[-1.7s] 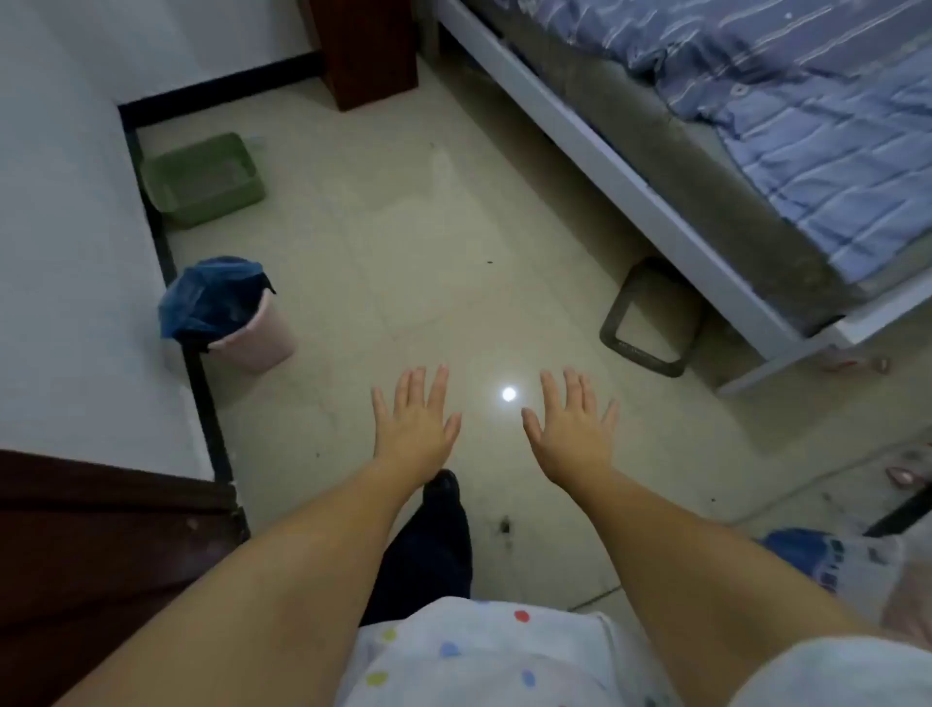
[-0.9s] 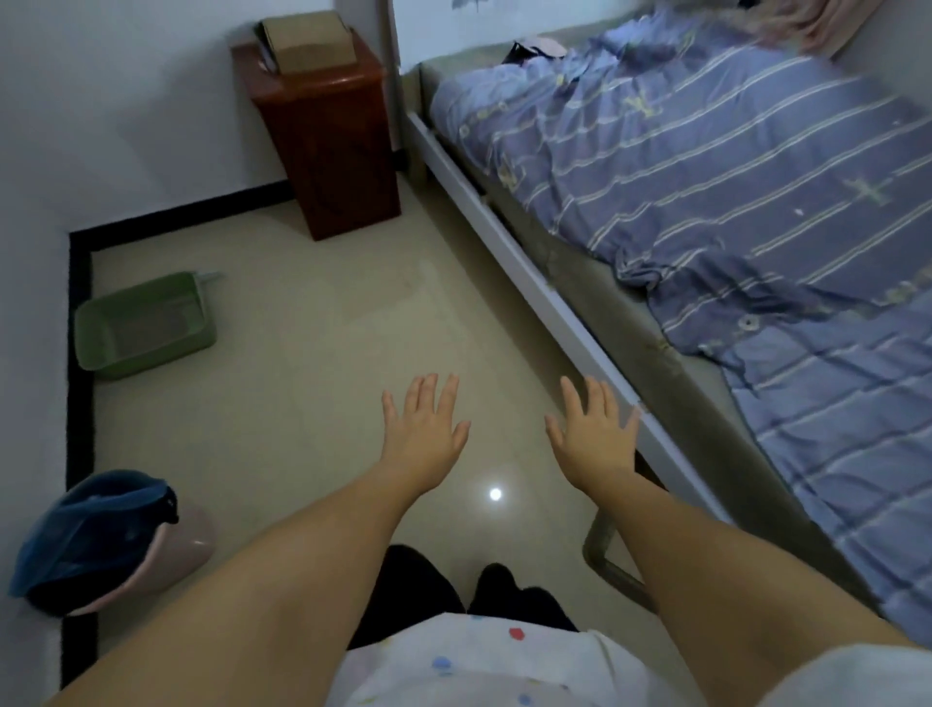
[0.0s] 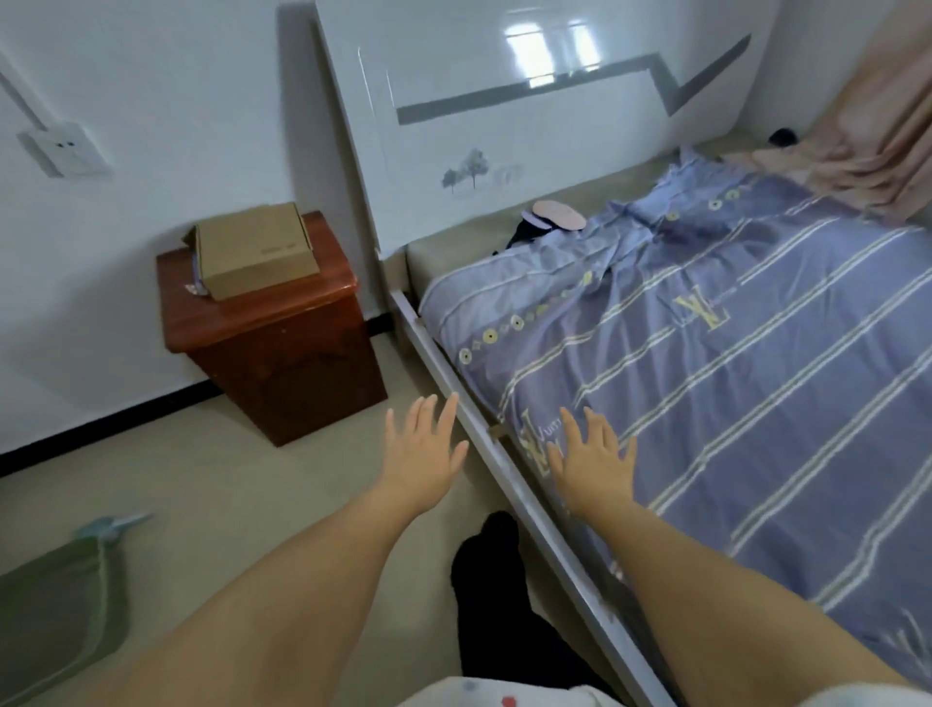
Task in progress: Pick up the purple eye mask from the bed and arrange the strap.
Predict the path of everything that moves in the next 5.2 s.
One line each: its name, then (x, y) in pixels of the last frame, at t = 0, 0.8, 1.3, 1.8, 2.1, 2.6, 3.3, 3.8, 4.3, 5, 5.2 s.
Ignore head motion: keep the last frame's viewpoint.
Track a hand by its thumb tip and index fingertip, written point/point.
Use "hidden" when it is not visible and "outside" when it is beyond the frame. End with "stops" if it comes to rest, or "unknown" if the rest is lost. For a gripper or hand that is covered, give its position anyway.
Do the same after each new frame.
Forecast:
purple eye mask: (536, 223) (536, 223) (532, 221) (523, 205) (487, 199) (405, 200) (165, 179) (229, 166) (264, 182) (273, 208) (306, 264)
left hand: (462, 437)/(449, 389) (518, 241)/(515, 251) (525, 233)/(531, 235) (513, 204)/(516, 209) (472, 162)/(485, 171) (400, 198)/(402, 188) (193, 245)/(226, 243) (193, 206)/(190, 208) (231, 250)/(237, 226) (266, 241)/(289, 187) (269, 253)/(323, 237)
right hand: (552, 440)/(566, 407) (550, 273)/(560, 270) (548, 286)/(554, 281) (565, 202)/(550, 208) (511, 194)/(505, 203) (409, 162)/(406, 168) (171, 152)/(164, 146) (237, 153)/(234, 150) (258, 159)/(252, 148) (254, 219)/(254, 216) (238, 240)/(220, 226)

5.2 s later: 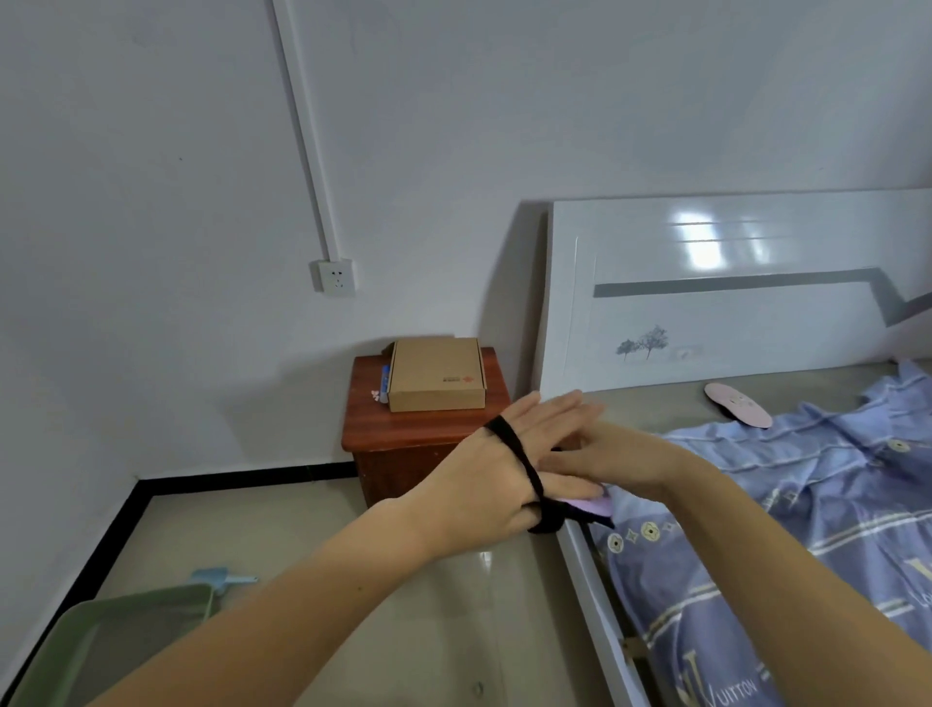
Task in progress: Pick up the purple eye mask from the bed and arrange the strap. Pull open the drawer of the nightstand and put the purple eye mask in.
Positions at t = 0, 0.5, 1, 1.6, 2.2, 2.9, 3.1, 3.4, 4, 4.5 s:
purple eye mask: (585, 507) (569, 483) (533, 434) (485, 495) (473, 459) (483, 486) (481, 506) (489, 524) (402, 485) (399, 478)
wooden nightstand drawer: (396, 464) (396, 464) (396, 464) (396, 464) (439, 468) (439, 483) (439, 495) (439, 500) (435, 481) (435, 481)
left hand: (553, 486)/(608, 484) (520, 458)/(546, 446) (483, 413)/(510, 414) (465, 498)/(471, 492) (378, 462)/(366, 452) (362, 498)/(355, 492) (358, 526)/(354, 519) (362, 535)/(357, 526) (382, 485)/(382, 489) (388, 496)/(384, 480)
right hand: (521, 460)/(503, 435) (537, 398)/(526, 416) (564, 413)/(533, 414) (495, 491)/(488, 501) (483, 457)/(487, 463) (494, 487)/(497, 491) (490, 510)/(489, 510) (499, 527)/(496, 524) (414, 481)/(416, 483) (445, 474)/(454, 464)

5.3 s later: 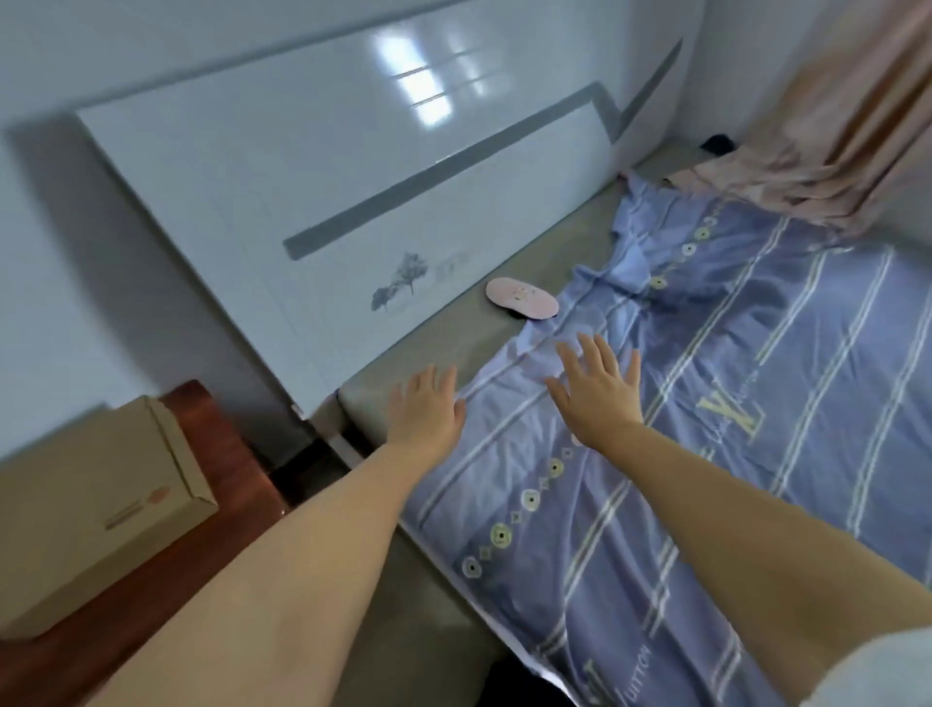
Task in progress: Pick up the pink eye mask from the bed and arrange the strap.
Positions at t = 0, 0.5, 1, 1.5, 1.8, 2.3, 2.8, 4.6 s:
pink eye mask: (521, 297) (521, 297) (522, 295) (554, 312) (669, 311) (922, 238) (855, 249) (931, 553)
left hand: (459, 398)/(448, 363) (520, 342)/(507, 335) (519, 301)/(519, 306) (540, 296)/(538, 308) (649, 312)/(645, 286) (863, 312)/(891, 327) (768, 350)/(790, 378) (902, 467)/outside
right hand: (552, 376)/(563, 341) (574, 357)/(582, 341) (562, 380)/(574, 362) (581, 295)/(568, 315) (675, 277)/(667, 300) outside/(926, 197) (872, 239)/(843, 216) (780, 345)/(783, 361)

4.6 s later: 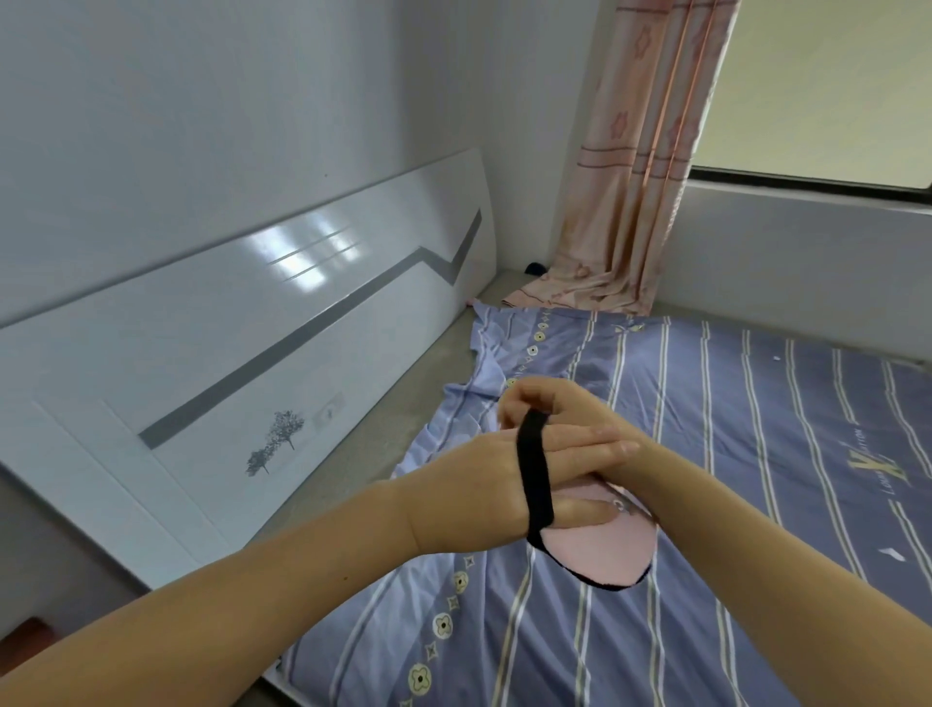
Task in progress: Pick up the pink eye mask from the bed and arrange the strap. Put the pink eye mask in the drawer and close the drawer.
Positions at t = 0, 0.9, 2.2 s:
pink eye mask: (600, 539) (384, 514) outside
left hand: (569, 486)/(605, 497) (358, 528)/(372, 513) outside
right hand: (510, 423)/(506, 435) (411, 497)/(401, 502) outside

